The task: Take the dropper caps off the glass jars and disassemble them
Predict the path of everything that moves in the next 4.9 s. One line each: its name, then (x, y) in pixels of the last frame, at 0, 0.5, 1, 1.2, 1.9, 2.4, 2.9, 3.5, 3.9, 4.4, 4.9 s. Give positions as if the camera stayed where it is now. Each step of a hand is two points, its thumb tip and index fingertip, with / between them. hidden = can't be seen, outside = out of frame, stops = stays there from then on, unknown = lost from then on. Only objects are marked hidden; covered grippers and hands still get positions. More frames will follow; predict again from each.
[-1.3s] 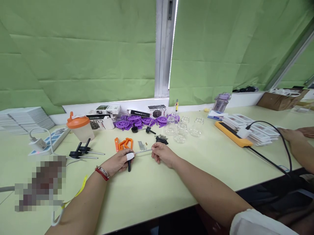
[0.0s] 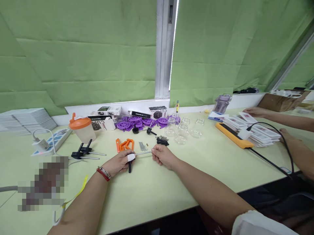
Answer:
black cap with side handle and metal rod: (132, 157) (131, 156) (133, 148) (129, 146) (140, 129) (140, 132) stops
black cap with side handle and metal rod: (87, 150) (87, 150) (87, 150) (87, 150) (87, 150) (91, 148) (96, 147) (102, 141) (127, 154) (128, 161) (131, 160)
left hand: (137, 155)/(134, 159) (137, 153)/(134, 157) (134, 145)/(135, 147) (131, 142)/(133, 144) (96, 148)/(95, 142) (96, 150)/(97, 144) (97, 151)/(100, 144) (102, 145)/(105, 140) (129, 151)/(134, 151) (133, 152)/(131, 160) (138, 158)/(133, 161)
right hand: (151, 149)/(154, 154) (151, 147)/(154, 154) (140, 154)/(141, 157) (137, 152)/(139, 153) (146, 135)/(146, 135) (146, 137)/(148, 137) (147, 143)/(147, 144) (147, 141)/(147, 144) (153, 142)/(152, 145) (149, 150)/(151, 153) (152, 149)/(154, 150)

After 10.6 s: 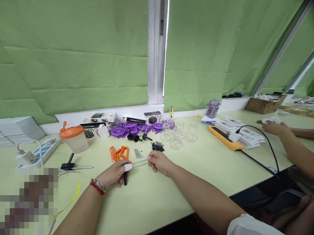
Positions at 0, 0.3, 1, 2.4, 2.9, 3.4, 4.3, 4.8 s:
black cap with side handle and metal rod: (128, 167) (128, 167) (129, 170) (118, 141) stops
black cap with side handle and metal rod: (68, 166) (68, 166) (68, 166) (68, 166) (79, 165) (89, 148) (127, 170) (127, 168)
left hand: (133, 165)/(129, 171) (133, 165)/(130, 171) (134, 166)/(133, 167) (97, 143)/(91, 141) (87, 163)/(90, 158) (93, 153)/(97, 147) (135, 164)/(131, 168) (134, 163)/(130, 168)
right hand: (147, 157)/(149, 160) (147, 157)/(149, 161) (150, 152)/(150, 158) (147, 154)/(148, 162) (144, 150)/(142, 153) (143, 149)/(142, 151) (146, 159)/(149, 160) (148, 160)/(150, 157)

